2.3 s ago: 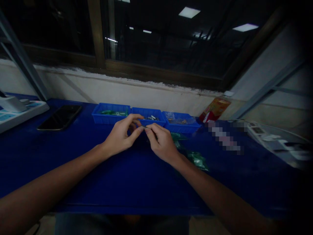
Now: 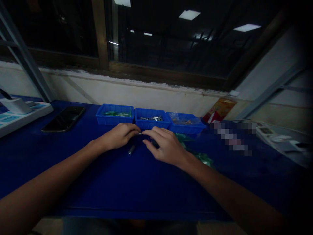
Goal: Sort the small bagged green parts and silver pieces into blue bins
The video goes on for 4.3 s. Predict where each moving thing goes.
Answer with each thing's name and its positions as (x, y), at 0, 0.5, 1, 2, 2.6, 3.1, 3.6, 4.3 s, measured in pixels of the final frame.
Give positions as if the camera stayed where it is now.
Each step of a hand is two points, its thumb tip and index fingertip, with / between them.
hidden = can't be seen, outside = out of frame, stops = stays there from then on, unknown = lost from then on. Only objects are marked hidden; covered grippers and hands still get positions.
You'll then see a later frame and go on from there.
small silver metal tube: (140, 133) (142, 132) (145, 132) (143, 134) (145, 131) (157, 120) hidden hidden
small silver metal tube: (132, 149) (132, 149) (132, 149) (132, 149) (132, 149) (132, 149) (141, 139) (143, 135)
left hand: (137, 132)/(140, 133) (143, 134)/(144, 130) (143, 133)/(142, 134) (141, 129)/(138, 137) (143, 133)/(144, 132) (138, 145)/(130, 144) (139, 139)/(140, 140) (141, 138)/(144, 134)
right hand: (145, 143)/(140, 138) (147, 133)/(145, 137) (148, 135)/(145, 134) (146, 137)/(145, 133) (148, 136)/(148, 132) (158, 124)/(158, 122) (151, 131)/(151, 132) (146, 137)/(146, 137)

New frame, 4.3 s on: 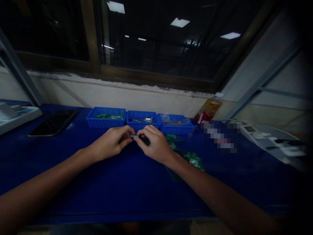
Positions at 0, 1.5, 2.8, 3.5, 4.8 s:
left hand: (132, 139)/(135, 135) (134, 139)/(136, 132) (132, 134)/(134, 134) (134, 133)/(131, 144) (133, 138)/(131, 144)
right hand: (136, 138)/(137, 138) (138, 136)/(137, 137) (136, 138)/(136, 133) (138, 138)/(136, 136) (137, 146)/(136, 140)

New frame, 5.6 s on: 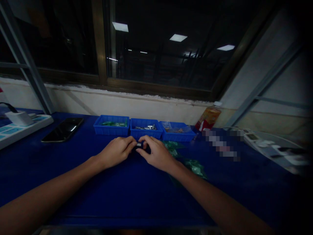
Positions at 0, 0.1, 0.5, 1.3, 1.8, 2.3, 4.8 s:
left hand: (136, 144)/(134, 148) (136, 143)/(132, 150) (137, 145)/(139, 141) (137, 143)/(138, 143) (139, 145)/(140, 139) (137, 141)/(134, 147) (139, 169)/(145, 165)
right hand: (138, 149)/(139, 143) (139, 149)/(139, 145) (141, 143)/(141, 148) (140, 144)/(140, 145) (142, 142)/(140, 146) (140, 147)/(139, 141) (141, 146)/(139, 146)

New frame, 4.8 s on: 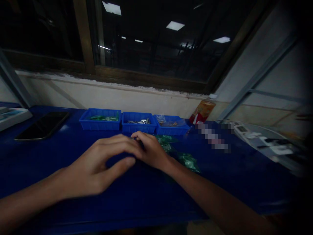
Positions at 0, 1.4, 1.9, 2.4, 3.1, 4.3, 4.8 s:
left hand: (128, 169)/(136, 163) (126, 144)/(129, 143) (127, 147)/(130, 147) (128, 148)/(129, 148) (129, 144)/(128, 150) (129, 159)/(132, 160) (129, 164)/(134, 163)

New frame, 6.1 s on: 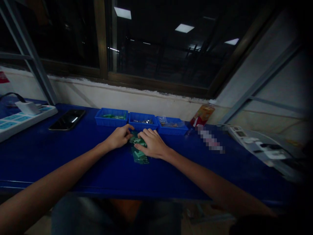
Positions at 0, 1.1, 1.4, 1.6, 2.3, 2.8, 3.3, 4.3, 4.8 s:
clear bag of green parts: (137, 138) (138, 132) (139, 130) (137, 129) (139, 126) (135, 126) (138, 127) (132, 126) (139, 130)
left hand: (132, 135)/(135, 130) (133, 127)/(133, 126) (132, 122)/(130, 125) (132, 119)/(133, 133) (133, 129)/(138, 126) (134, 128)/(133, 125) (135, 126)/(136, 132) (131, 123)/(132, 129) (134, 131)/(136, 129)
right hand: (135, 145)/(139, 139) (138, 131)/(141, 134) (140, 131)/(140, 131) (141, 131)/(136, 127) (143, 125)/(145, 126) (139, 132)/(138, 130) (140, 129)/(136, 127) (138, 131)/(133, 127) (143, 124)/(139, 134)

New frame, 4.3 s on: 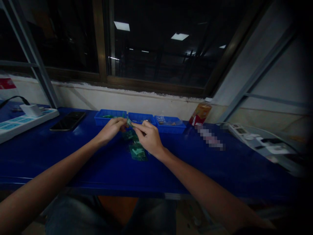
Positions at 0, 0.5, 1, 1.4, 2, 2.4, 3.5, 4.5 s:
clear bag of green parts: (129, 123) (136, 127) (131, 123) (136, 127) (134, 121) (138, 122) (129, 123) (132, 135)
left hand: (128, 120)/(129, 127) (131, 128)/(133, 126) (130, 120)/(131, 128) (132, 131)/(133, 129) (131, 125)/(134, 121) (133, 124)/(135, 120) (126, 116)/(130, 128) (129, 133)/(126, 130)
right hand: (135, 128)/(130, 124) (139, 120)/(136, 131) (136, 129)/(130, 123) (139, 120)/(135, 128) (137, 124)/(134, 125) (137, 124)/(136, 128) (137, 127)/(131, 126) (134, 137)/(133, 134)

